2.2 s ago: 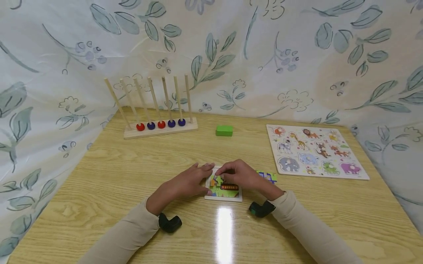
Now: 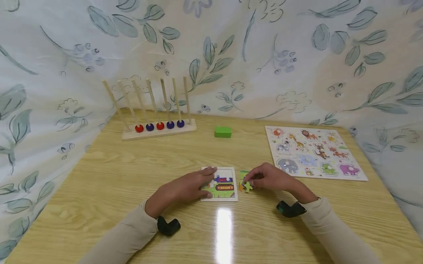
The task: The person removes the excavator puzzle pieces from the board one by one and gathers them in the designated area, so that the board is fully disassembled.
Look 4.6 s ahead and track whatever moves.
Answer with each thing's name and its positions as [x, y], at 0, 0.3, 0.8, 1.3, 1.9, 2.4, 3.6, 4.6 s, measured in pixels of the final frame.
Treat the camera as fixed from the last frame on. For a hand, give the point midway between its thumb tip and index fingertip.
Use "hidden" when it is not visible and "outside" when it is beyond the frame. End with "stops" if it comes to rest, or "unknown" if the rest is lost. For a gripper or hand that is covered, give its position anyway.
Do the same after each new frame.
right hand: [250, 184] [250, 183] [249, 182] [239, 178] [227, 177] [224, 177] [222, 177] [221, 173]

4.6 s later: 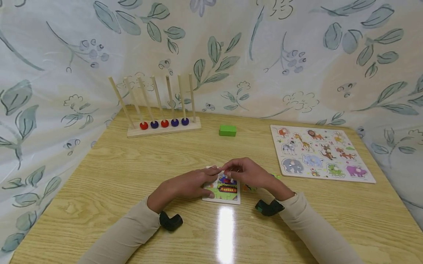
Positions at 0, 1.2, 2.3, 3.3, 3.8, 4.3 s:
blue, red and green puzzle piece: [225, 183] [226, 182] [230, 180] [248, 181] [256, 182] [262, 185]
right hand: [225, 172] [223, 180] [228, 176] [247, 178] [259, 179] [263, 182]

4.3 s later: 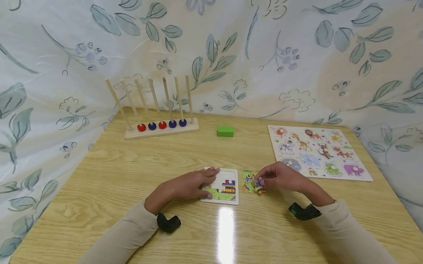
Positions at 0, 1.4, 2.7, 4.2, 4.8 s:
right hand: [261, 182] [263, 181] [240, 177] [230, 177] [229, 177]

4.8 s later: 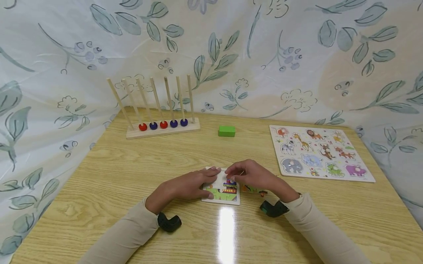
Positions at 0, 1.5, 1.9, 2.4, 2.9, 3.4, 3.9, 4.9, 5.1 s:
purple and red puzzle piece: [231, 184] [237, 182] [244, 182] [254, 180] [266, 181] [272, 186] [275, 188] stops
right hand: [231, 177] [238, 180] [245, 179] [256, 177] [269, 179] [275, 186] [276, 186] [277, 180] [276, 179]

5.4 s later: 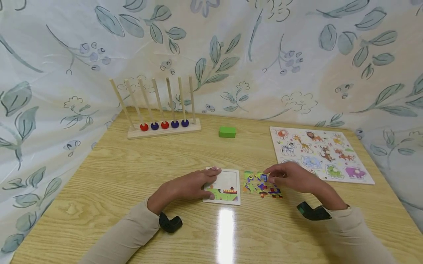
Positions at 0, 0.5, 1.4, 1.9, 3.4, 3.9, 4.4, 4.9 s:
right hand: [269, 177] [253, 178] [230, 185] [220, 188] stops

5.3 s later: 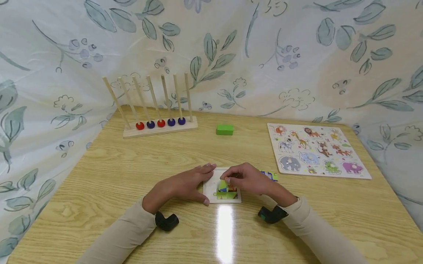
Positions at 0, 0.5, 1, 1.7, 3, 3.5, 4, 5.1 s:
green corner puzzle piece with blue patch: [223, 187] [234, 187] [241, 188] [245, 193] [246, 199] stops
right hand: [225, 180] [237, 181] [244, 183] [247, 188] [249, 191] [242, 188] [231, 186] [225, 184]

